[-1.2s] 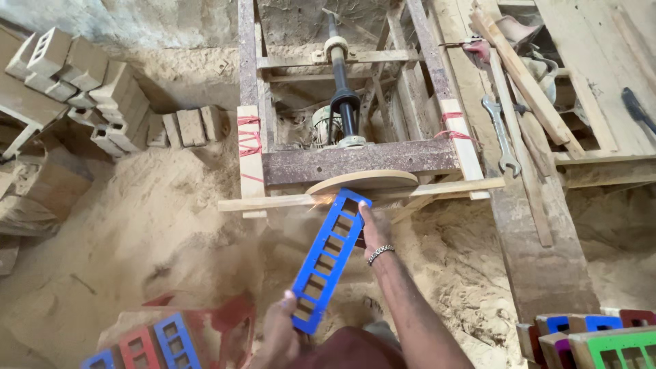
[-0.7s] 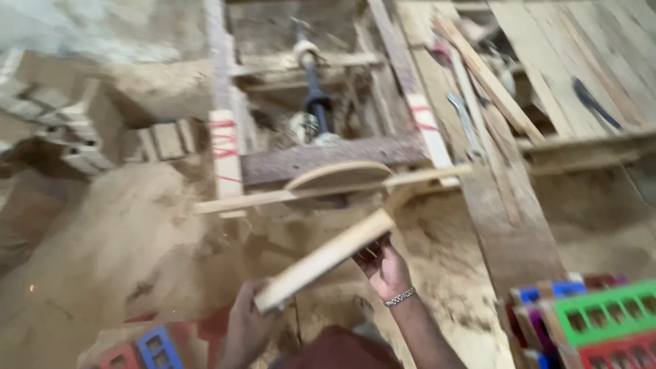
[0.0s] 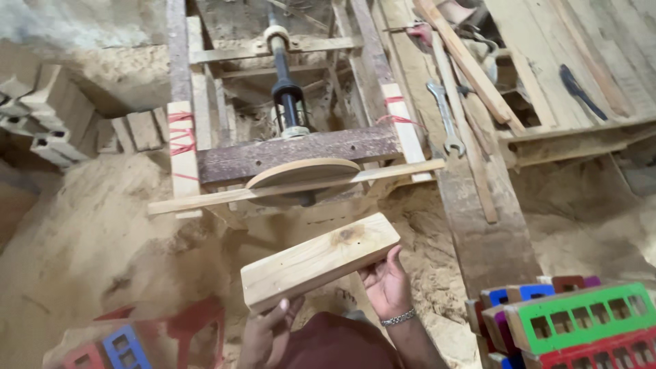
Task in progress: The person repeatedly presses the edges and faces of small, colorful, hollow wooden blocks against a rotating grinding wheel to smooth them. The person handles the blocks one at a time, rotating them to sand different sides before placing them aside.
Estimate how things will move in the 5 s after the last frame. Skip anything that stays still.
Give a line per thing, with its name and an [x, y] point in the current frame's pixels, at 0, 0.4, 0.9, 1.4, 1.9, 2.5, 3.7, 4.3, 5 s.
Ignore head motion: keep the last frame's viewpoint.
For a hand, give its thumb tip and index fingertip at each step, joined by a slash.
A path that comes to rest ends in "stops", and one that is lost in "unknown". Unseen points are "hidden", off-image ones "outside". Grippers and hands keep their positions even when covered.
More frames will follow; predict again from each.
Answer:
blue-faced wooden block with square holes: [320, 262] [275, 193] [271, 183] [337, 178] [385, 192] outside hidden hidden hidden
blue-faced wooden block with square holes: [126, 352] [126, 352] [126, 352] [126, 352] hidden hidden outside [128, 351] [325, 266]
left hand: [281, 301]/[278, 280] [236, 203]/[236, 196] [237, 188]/[241, 190] [306, 181]/[309, 186] [336, 193]/[339, 189] [497, 318]/[493, 323] outside [158, 344]/[162, 351] [283, 285]/[287, 285]
right hand: [401, 246]/[374, 234] [339, 180]/[327, 178] [332, 174]/[325, 176] [399, 171]/[386, 176] [470, 196]/[433, 191] outside [302, 299]/[308, 286] [296, 330]/[297, 307] [388, 269]/[378, 264]

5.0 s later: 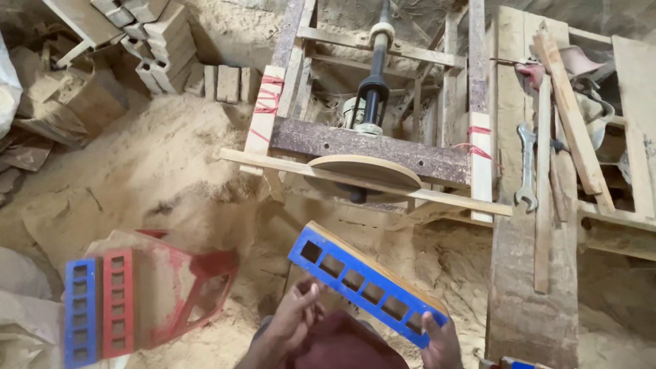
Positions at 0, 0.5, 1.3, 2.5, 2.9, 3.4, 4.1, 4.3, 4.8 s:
blue-faced wooden block with square holes: [369, 285] [323, 189] [370, 179] [318, 270] [319, 232] [364, 226] [347, 279] [306, 239] [300, 174]
left hand: [315, 283]/[319, 284] [290, 191]/[291, 195] [342, 199]/[341, 201] [326, 232]/[337, 240] [324, 199]/[331, 207] [365, 205]/[366, 212] [330, 254]/[337, 249] [282, 231]/[286, 228] [274, 179]/[278, 176]
right hand: [425, 310]/[413, 299] [391, 207]/[373, 218] [434, 200]/[424, 217] [358, 227]/[347, 234] [347, 197]/[335, 208] [388, 205]/[374, 210] [362, 249]/[371, 237] [386, 241]/[397, 231] [369, 186]/[354, 202]

